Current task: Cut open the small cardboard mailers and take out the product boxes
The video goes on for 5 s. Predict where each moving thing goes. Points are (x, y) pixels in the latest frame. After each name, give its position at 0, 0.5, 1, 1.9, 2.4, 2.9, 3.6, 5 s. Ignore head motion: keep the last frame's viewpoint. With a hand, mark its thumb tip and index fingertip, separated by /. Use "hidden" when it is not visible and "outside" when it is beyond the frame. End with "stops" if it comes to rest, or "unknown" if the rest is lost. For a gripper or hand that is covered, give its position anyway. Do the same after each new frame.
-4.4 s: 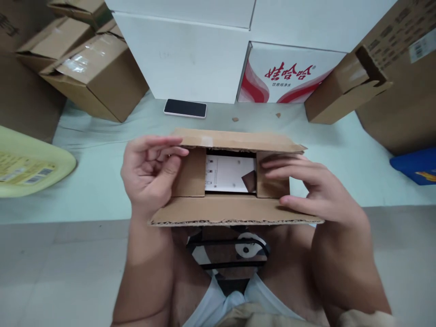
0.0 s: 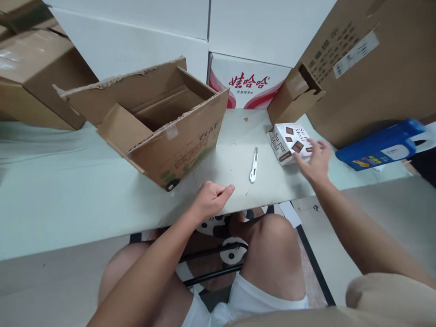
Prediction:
brown cardboard mailer with green print: (166, 127) (166, 127) (166, 127) (166, 127) (166, 127) (146, 136) hidden (300, 91)
white Su-per Meal product box: (291, 143) (292, 128) (286, 107) (260, 101) (260, 101) hidden hidden hidden
open brown cardboard box with notched flap: (295, 96) (291, 89) (291, 79) hidden hidden hidden hidden hidden
right hand: (294, 153)/(306, 141) (283, 139)/(288, 129) (273, 112)/(276, 106) (95, 278)/(104, 276) unknown

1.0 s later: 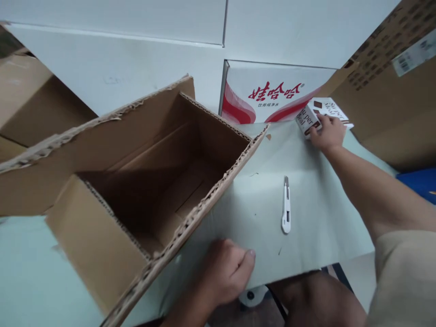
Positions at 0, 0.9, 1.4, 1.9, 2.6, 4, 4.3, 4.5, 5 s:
brown cardboard mailer with green print: (146, 195) (146, 195) (146, 195) (157, 196) hidden (386, 109) (350, 101) (327, 96) (327, 96)
white Su-per Meal product box: (324, 118) (314, 129) (314, 129) hidden hidden hidden hidden hidden hidden

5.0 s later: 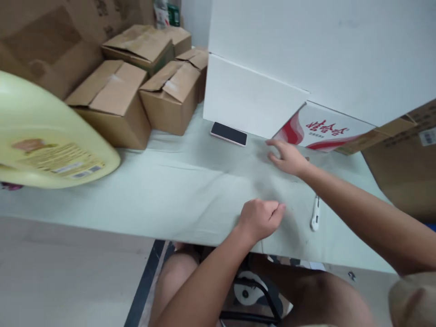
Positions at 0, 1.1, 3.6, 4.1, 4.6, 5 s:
narrow taped brown cardboard mailer: (170, 96) (282, 187) (313, 210) (315, 213) (314, 216) (294, 208)
white utility knife: (315, 213) hidden hidden hidden (417, 240) hidden
left hand: (281, 206)/(273, 220) (206, 166)/(215, 164) (302, 225)/(275, 183) (303, 227)/(281, 185) (294, 235)/(275, 186) (288, 211)/(272, 198)
right hand: (269, 157)/(264, 145) (329, 204)/(315, 179) unknown

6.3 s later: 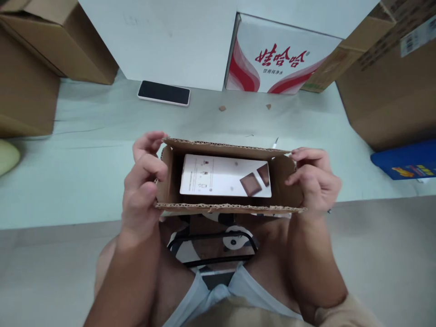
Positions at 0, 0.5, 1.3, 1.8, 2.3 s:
narrow taped brown cardboard mailer: (228, 177) (228, 195) (202, 187) (140, 163) (54, 130)
white Su-per Meal product box: (226, 176) (229, 185) (257, 154) (304, 106) (285, 126)
left hand: (151, 192)/(162, 186) (181, 221)/(160, 207) (124, 177)/(143, 190) unknown
right hand: (299, 172)/(285, 182) (256, 214)/(251, 177) (304, 192)/(303, 148) (304, 146)/(282, 144) (250, 163)/(247, 164)

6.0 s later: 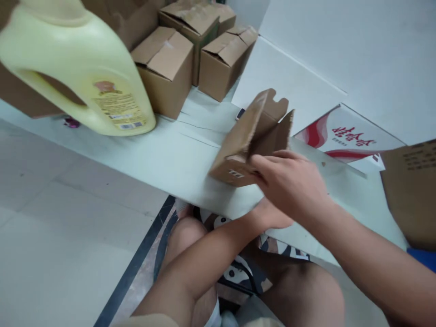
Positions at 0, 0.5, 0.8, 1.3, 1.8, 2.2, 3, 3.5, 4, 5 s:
narrow taped brown cardboard mailer: (252, 144) (376, 190) (418, 206) (398, 165) (392, 155) stops
plain brown cardboard mailer with tape patch: (162, 71) (162, 71) (162, 71) (162, 71) (162, 71) (162, 71) (184, 76) (286, 172) (280, 189) (279, 193)
white utility knife: hidden (317, 208) (317, 208) (317, 208) (317, 208) (317, 208) (317, 208) (317, 208) hidden (377, 212)

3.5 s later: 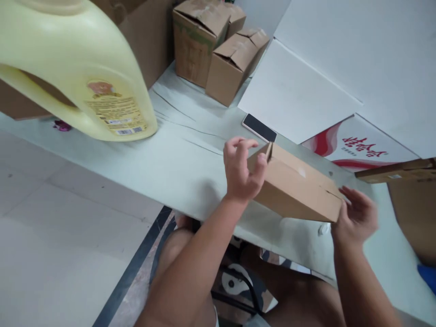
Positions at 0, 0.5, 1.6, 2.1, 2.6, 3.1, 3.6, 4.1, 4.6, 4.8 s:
plain brown cardboard mailer with tape patch: (296, 184) (287, 199) (288, 206) (294, 212) (291, 216) (287, 215) (289, 212) (280, 204) (298, 209) (299, 210)
white utility knife: (324, 229) hidden (396, 234) outside (432, 228) (423, 225) outside (355, 213) hidden hidden
left hand: (262, 153)/(258, 147) (315, 190)/(306, 175) (310, 201)/(303, 190) (306, 204)/(305, 193) (310, 203)/(304, 192) (312, 202)/(302, 193) (325, 202)/(312, 180) (299, 173)/(286, 183) (341, 193)/(341, 207) (352, 206)/(330, 221)
right hand: (339, 199)/(346, 189) (325, 212)/(331, 204) (375, 223)/(375, 224) outside (393, 212)/(374, 216) (367, 207)/(361, 218) (432, 229)/(411, 232) (340, 225)/(338, 216) (428, 281)/(367, 238) (412, 263)/(356, 242)

